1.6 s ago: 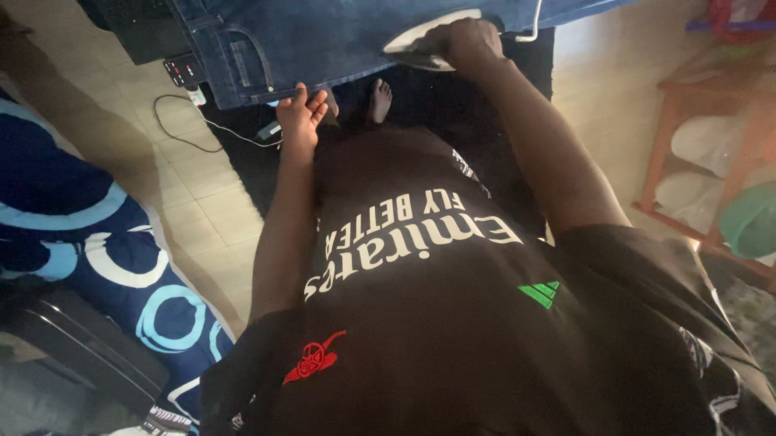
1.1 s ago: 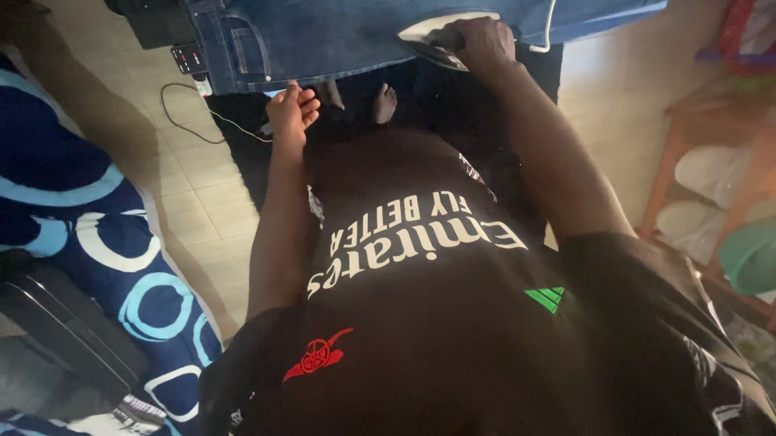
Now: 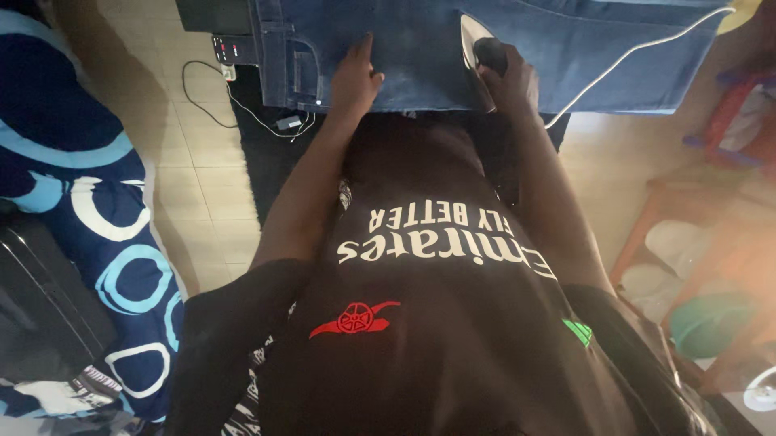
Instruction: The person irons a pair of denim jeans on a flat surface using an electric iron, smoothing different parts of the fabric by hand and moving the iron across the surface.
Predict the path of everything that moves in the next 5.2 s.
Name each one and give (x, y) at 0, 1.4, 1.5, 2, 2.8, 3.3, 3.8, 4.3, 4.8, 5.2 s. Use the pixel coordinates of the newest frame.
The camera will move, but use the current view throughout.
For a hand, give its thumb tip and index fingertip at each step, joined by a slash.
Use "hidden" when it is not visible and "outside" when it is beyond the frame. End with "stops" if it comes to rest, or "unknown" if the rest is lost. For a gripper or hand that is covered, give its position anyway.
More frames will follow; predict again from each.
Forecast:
white electric iron with dark handle: (485, 61) (499, 66) (519, 65) (542, 50) (534, 43) (549, 41) (553, 45) (588, 46) (603, 63) (604, 65)
left hand: (383, 74)/(368, 31) (379, 92)/(347, 45) (379, 94)/(348, 46) (382, 96)/(353, 47) (384, 102)/(357, 55) (384, 99)/(356, 50) (374, 100)/(346, 49) (372, 99)/(343, 48) (364, 94)/(336, 58) (346, 90)/(305, 89)
right hand: (481, 70)/(500, 46) (497, 77)/(510, 51) (515, 73)/(529, 52) (539, 58)/(550, 36) (533, 50)/(547, 29) (550, 47)/(560, 33) (550, 51)/(562, 35) (590, 48)/(603, 33) (607, 58)/(610, 56) (610, 60)/(607, 60)

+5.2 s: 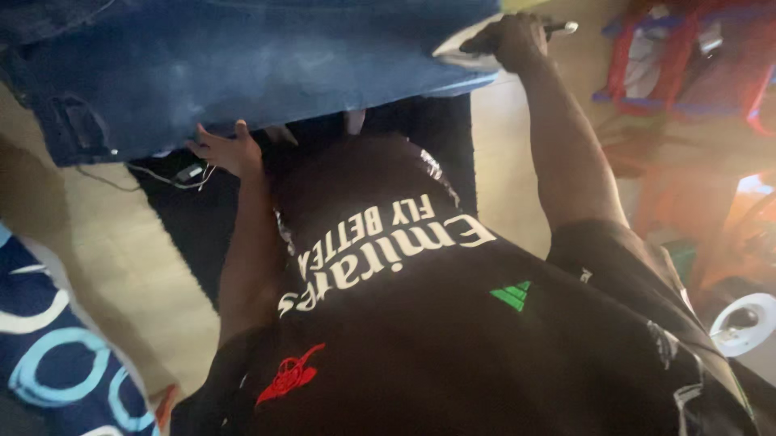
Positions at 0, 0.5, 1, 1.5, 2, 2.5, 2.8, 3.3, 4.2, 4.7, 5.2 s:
white electric iron with dark handle: (481, 42) (438, 47) (416, 40) (403, 48) (398, 51) (324, 54) (297, 54) (267, 49) (252, 47) (266, 50) (286, 55)
left hand: (240, 118)/(194, 126) (226, 116)/(226, 122) (214, 122)/(226, 122) (216, 123)/(229, 128) (259, 115)/(267, 135) (270, 97)/(257, 98) (271, 93)/(262, 99) (272, 96)/(265, 102) (270, 97)/(263, 101) (267, 96)/(263, 100) (259, 91)/(253, 94)
right hand: (484, 37)/(483, 37) (443, 46)/(440, 45) (414, 46)/(421, 24) (399, 57)/(408, 36) (394, 60)/(406, 35) (323, 59)/(324, 31) (301, 61)/(298, 28) (267, 61)/(261, 31) (256, 54)/(253, 25) (271, 57)/(266, 29) (293, 73)/(281, 46)

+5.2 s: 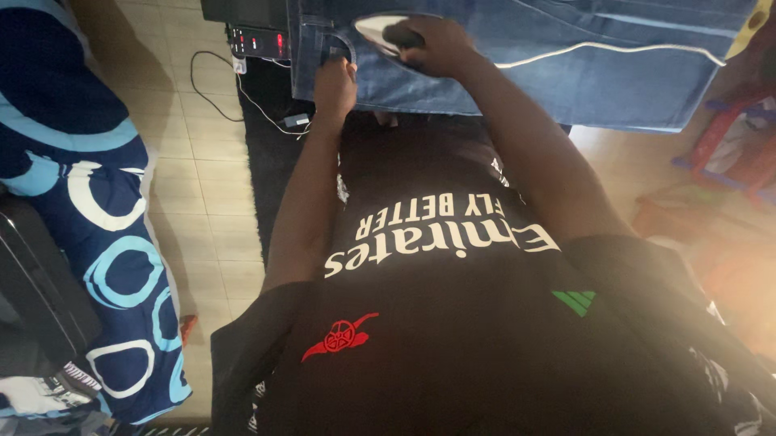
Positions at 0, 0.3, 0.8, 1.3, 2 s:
white electric iron with dark handle: (401, 38) (417, 56) (412, 76) (416, 80) (460, 44)
left hand: (355, 64)/(347, 67) (349, 64)/(343, 64) (343, 60)/(336, 61) stops
right hand: (403, 57)/(399, 28) (415, 70)/(414, 45) (406, 96)/(401, 70) (413, 100)/(407, 73) (451, 55)/(452, 39)

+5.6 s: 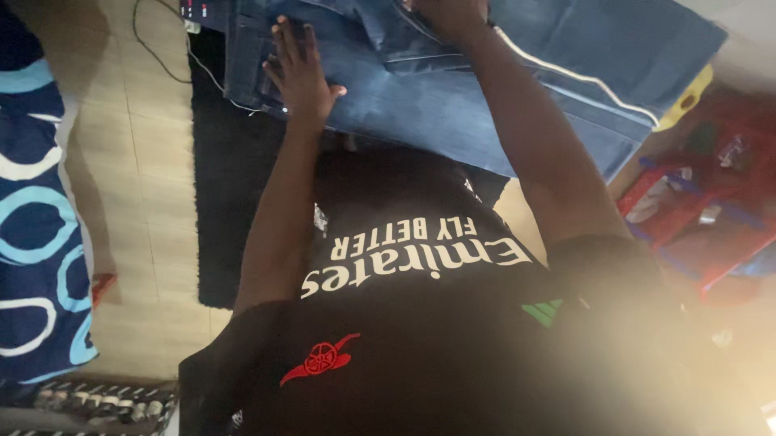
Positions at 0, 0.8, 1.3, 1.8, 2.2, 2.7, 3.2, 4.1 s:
white electric iron with dark handle: hidden hidden (536, 62) (518, 107) (526, 107) (541, 110) (548, 116) (532, 116)
left hand: (347, 88)/(305, 26) (356, 89)/(317, 22) (311, 48)/(273, 22) (267, 1)/outside (280, 30)/(239, 6) (387, 102)/(378, 82) (390, 91)/(376, 72) (457, 22)/(456, 34)

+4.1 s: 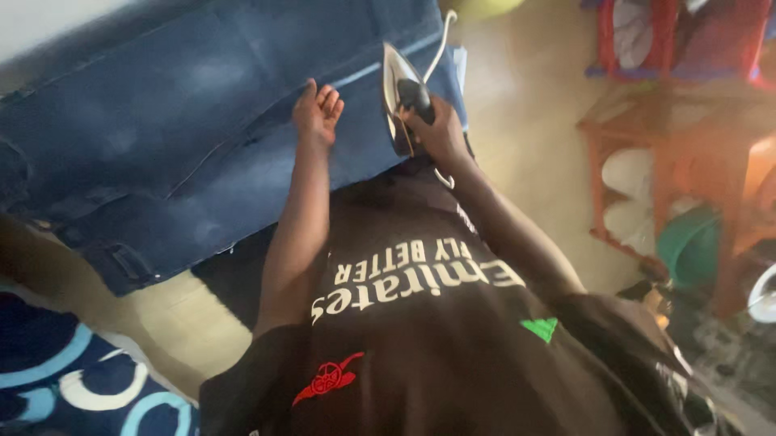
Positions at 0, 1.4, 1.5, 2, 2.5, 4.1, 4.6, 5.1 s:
white electric iron with dark handle: (407, 101) (408, 99) (397, 97) (320, 73) (329, 62) hidden (334, 75) (331, 74)
left hand: (309, 68)/(320, 75) (202, 145)/(219, 134) (199, 154)/(214, 149) (284, 120)/(277, 112) (281, 110)/(218, 58) (282, 113)/(219, 64) stops
right hand: (407, 115)/(411, 107) (405, 112)/(409, 108) (392, 108)/(397, 105) (309, 58)/(314, 61) (320, 50)/(324, 51) unknown

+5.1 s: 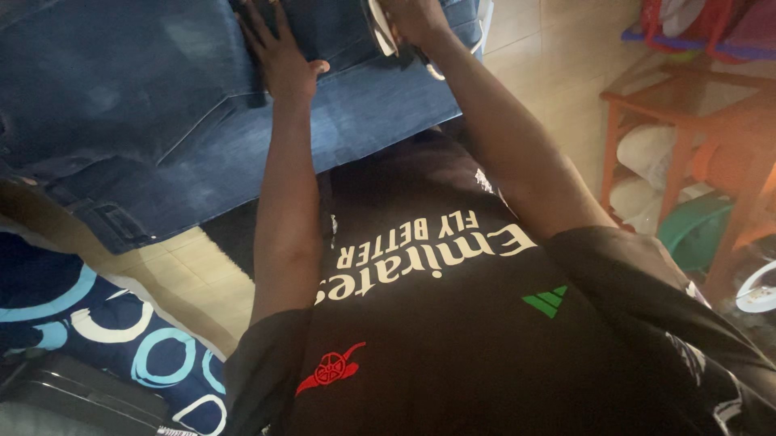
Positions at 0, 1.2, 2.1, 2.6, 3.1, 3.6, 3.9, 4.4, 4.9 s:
white electric iron with dark handle: (389, 22) (368, 33) (396, 18) (411, 11) (421, 9) outside outside outside (415, 6)
left hand: (330, 66)/outside (333, 64)/(280, 6) (330, 60)/outside (334, 58)/outside (345, 53)/outside (374, 88)/(348, 55) (370, 86)/(346, 64) (372, 79)/(349, 58) (375, 81)/(351, 55)
right hand: outside/(385, 16) (369, 29)/(364, 16) unknown

